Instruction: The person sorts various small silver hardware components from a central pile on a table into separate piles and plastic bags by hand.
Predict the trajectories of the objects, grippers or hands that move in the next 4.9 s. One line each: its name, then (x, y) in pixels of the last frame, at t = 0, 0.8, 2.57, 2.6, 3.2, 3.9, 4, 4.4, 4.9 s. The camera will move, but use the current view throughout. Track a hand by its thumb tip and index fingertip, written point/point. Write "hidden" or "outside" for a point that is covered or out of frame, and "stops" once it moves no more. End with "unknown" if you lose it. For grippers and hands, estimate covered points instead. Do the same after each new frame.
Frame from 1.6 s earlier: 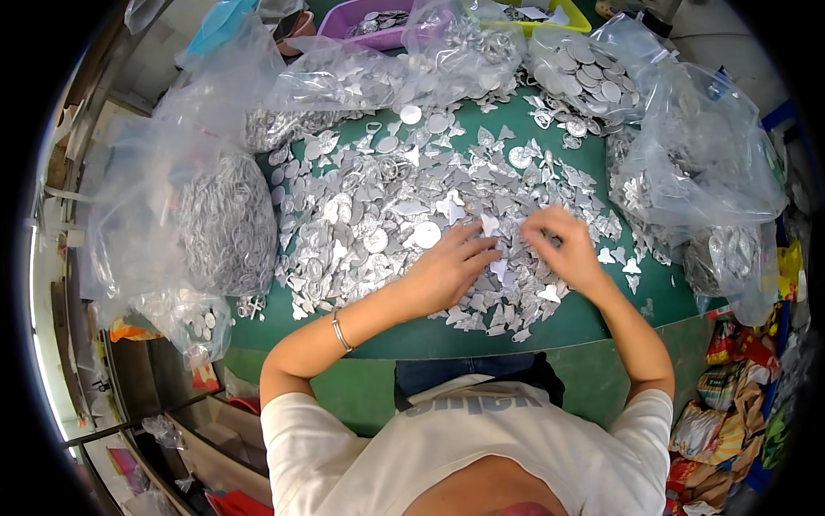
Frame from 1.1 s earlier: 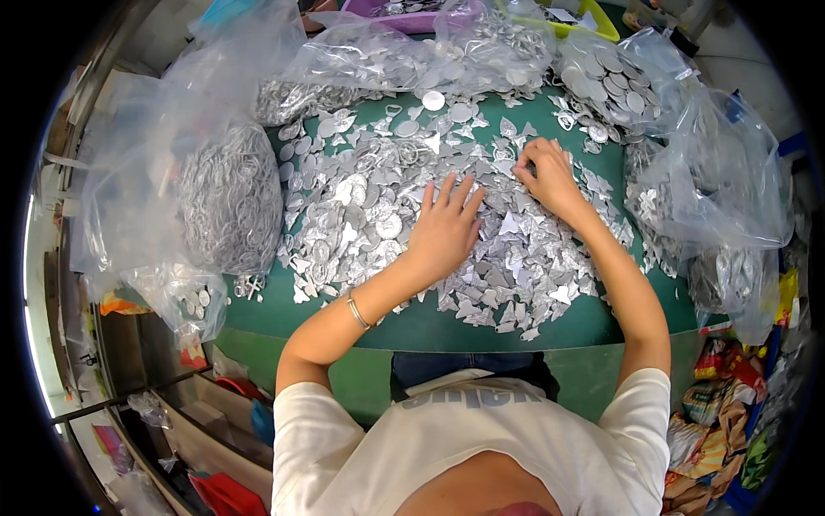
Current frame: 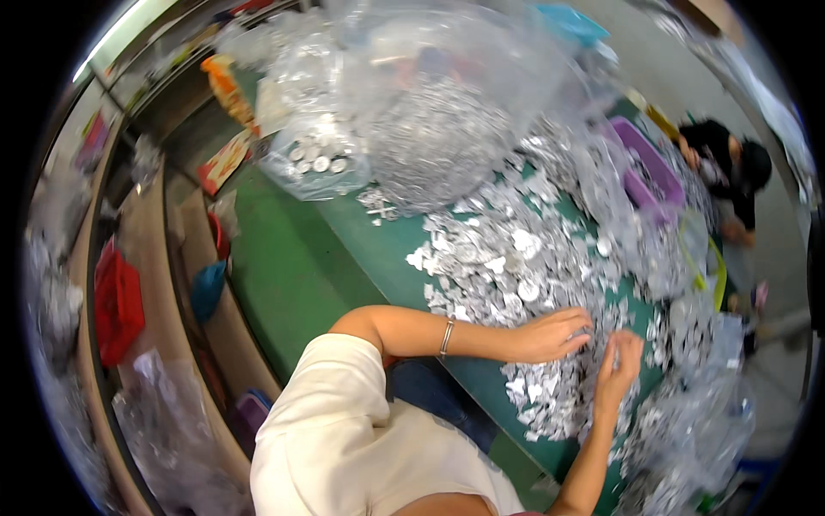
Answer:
handful of round silver medallions: hidden hidden hidden hidden hidden hidden (509, 262) (449, 283) hidden
small bunch of silver discs: hidden hidden hidden hidden hidden hidden hidden (545, 261) (563, 265)
left hand: (581, 342)/(589, 327) (300, 61)/(309, 66) (506, 365)/(527, 358) (505, 366)/(524, 359) (517, 379)/(534, 367) (507, 291)/(503, 277) (512, 293)/(508, 278) (462, 281)/(472, 265) (461, 267)/(470, 251)
right hand: (611, 341)/(611, 337) (539, 366)/(544, 352) (598, 400)/(596, 390) (592, 398)/(589, 389) (571, 386)/(575, 380) (534, 295)/(536, 276) (536, 290)/(537, 271) (542, 264)/(552, 251) (572, 256)/(573, 253)

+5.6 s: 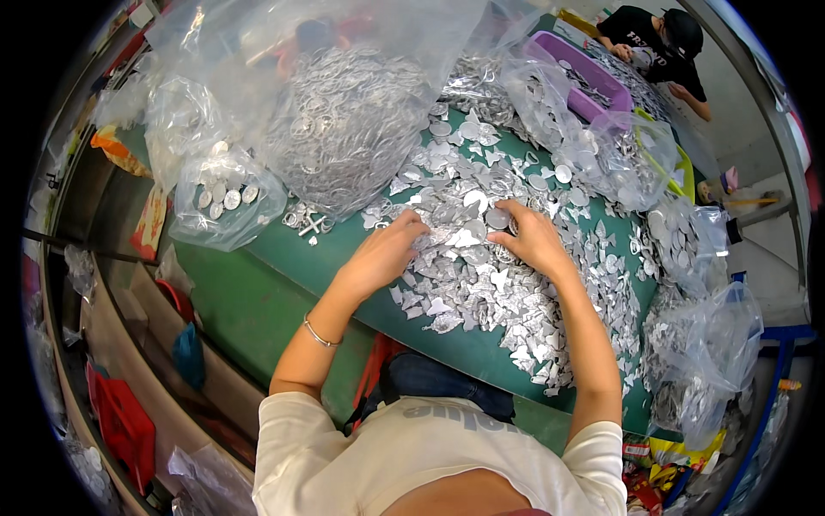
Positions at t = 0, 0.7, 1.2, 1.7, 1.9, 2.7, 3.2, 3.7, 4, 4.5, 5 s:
handful of round silver medallions: hidden (409, 233) (431, 245) hidden hidden hidden (408, 271) (451, 302) (443, 304) (215, 202) (220, 189)
small bunch of silver discs: (499, 219) (567, 237) hidden hidden hidden (538, 234) (511, 231) (463, 300) hidden hidden hidden
left hand: (413, 256)/(426, 233) (407, 202)/(423, 205) (433, 216)/(443, 217) (440, 219)/(438, 194) (442, 221)/(444, 199) (432, 221)/(439, 207) (412, 232)/(441, 236) (453, 255)/(487, 267) (445, 269)/(464, 273) (200, 187)/(208, 179) (236, 194)/(220, 186)
right hand: (493, 232)/(503, 216) (585, 216)/(568, 208) (557, 191)/(553, 189) (479, 211)/(484, 196) (497, 207)/(504, 203) (537, 207)/(526, 198) (492, 227)/(504, 227) (448, 315)/(449, 272) (506, 286)/(500, 268) (497, 342)/(489, 334) (443, 251)/(443, 218)

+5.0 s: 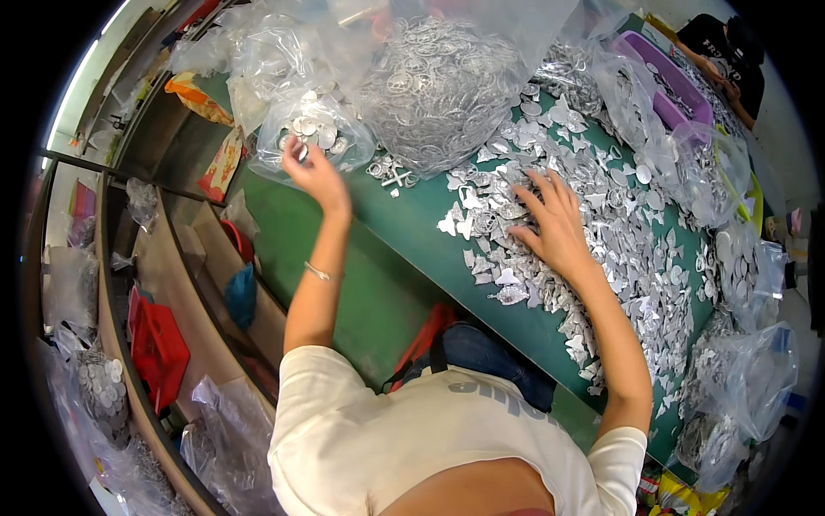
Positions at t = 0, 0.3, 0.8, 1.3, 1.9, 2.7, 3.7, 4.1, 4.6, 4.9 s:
stack of round silver medallions: hidden hidden hidden hidden hidden (505, 255) (530, 309) (535, 302) (526, 305) (535, 306)
round silver medallion: hidden hidden hidden hidden hidden hidden (548, 231) (592, 248) (526, 305) hidden
left hand: (318, 143)/(301, 135) (478, 225)/(479, 202) (486, 239)/(496, 223) (475, 227)/(478, 220) (481, 216)/(485, 212) (494, 229)/(509, 227) (538, 286)/(550, 293) (543, 283)/(557, 278) (536, 286)/(548, 280) (542, 286)/(559, 283)
right hand: (517, 225)/(521, 192) (525, 223)/(522, 202) (501, 201)/(504, 175) (543, 245)/(543, 231) (524, 206)/(536, 196) (604, 221)/(607, 217) (552, 240)/(556, 219) (597, 250)/(595, 252) (546, 244)/(561, 240) (588, 248)/(589, 252)

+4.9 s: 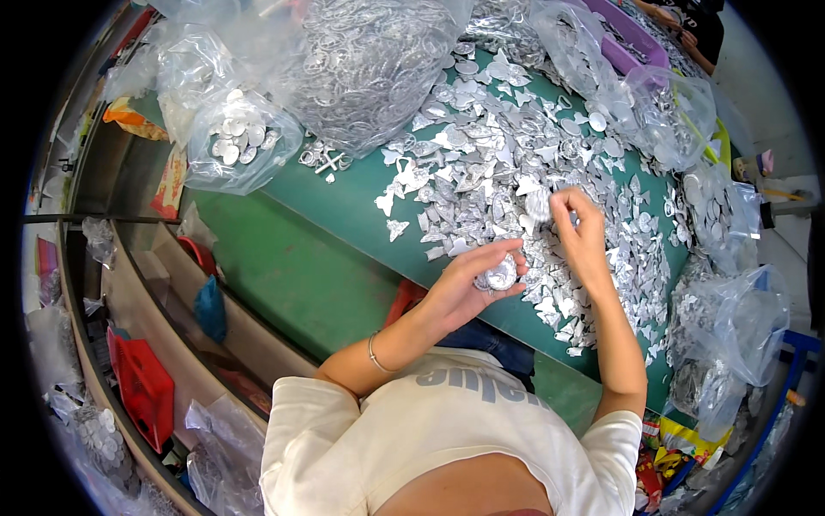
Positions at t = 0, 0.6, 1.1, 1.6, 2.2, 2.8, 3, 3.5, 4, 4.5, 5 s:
clear plastic bag of silver charms: (670, 116) (670, 116) (670, 116) (670, 116) (670, 116) (670, 116) (670, 116) (670, 116) (676, 119) (675, 107) (689, 101)
stack of round silver medallions: (498, 273) (485, 287) (464, 294) (436, 290) (517, 283) (583, 244) (600, 233) (633, 211) (627, 126) hidden hidden
round silver medallion: (540, 206) (485, 285) hidden hidden hidden hidden hidden hidden hidden hidden hidden
left hand: (502, 252)/(521, 246) (496, 280)/(510, 269) (473, 269)/(486, 270) (443, 250)/(439, 267) (535, 265)/(541, 250) (599, 247)/(604, 241) (630, 224)/(639, 209) (639, 221)/(640, 215) (638, 118)/(635, 108) (636, 134)/(634, 122) (675, 101)/(668, 106)
right hand: (548, 206)/(550, 210) (515, 194)/(508, 171) (565, 256)/(566, 241) (563, 305)/(574, 275) (599, 274)/(627, 260) (642, 267)/(654, 255) (660, 236)/(677, 232) (654, 218)/(679, 224) (660, 160)/(688, 150) (698, 117)/(694, 120) (658, 143)/(678, 140)

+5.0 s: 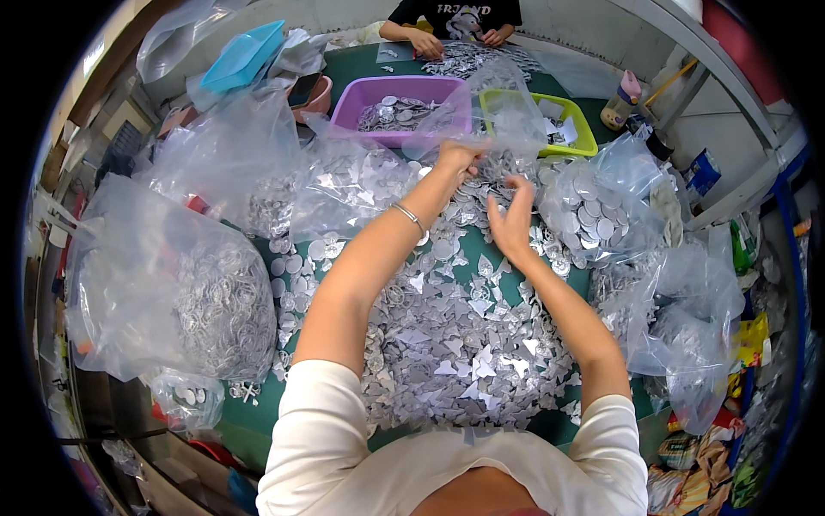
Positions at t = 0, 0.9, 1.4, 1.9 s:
clear plastic bag of silver charms: (496, 129) (474, 144) (479, 150) (479, 150)
handful of mixed silver pieces: (492, 196) (473, 215) (464, 270) (470, 263)
left hand: (488, 136)/(484, 147) (459, 217)/(471, 184) (437, 274)/(460, 252) (433, 270)/(454, 239)
right hand: (492, 199)/(509, 178) (466, 223)/(484, 190) (466, 284)/(473, 258) (492, 250)/(509, 230)

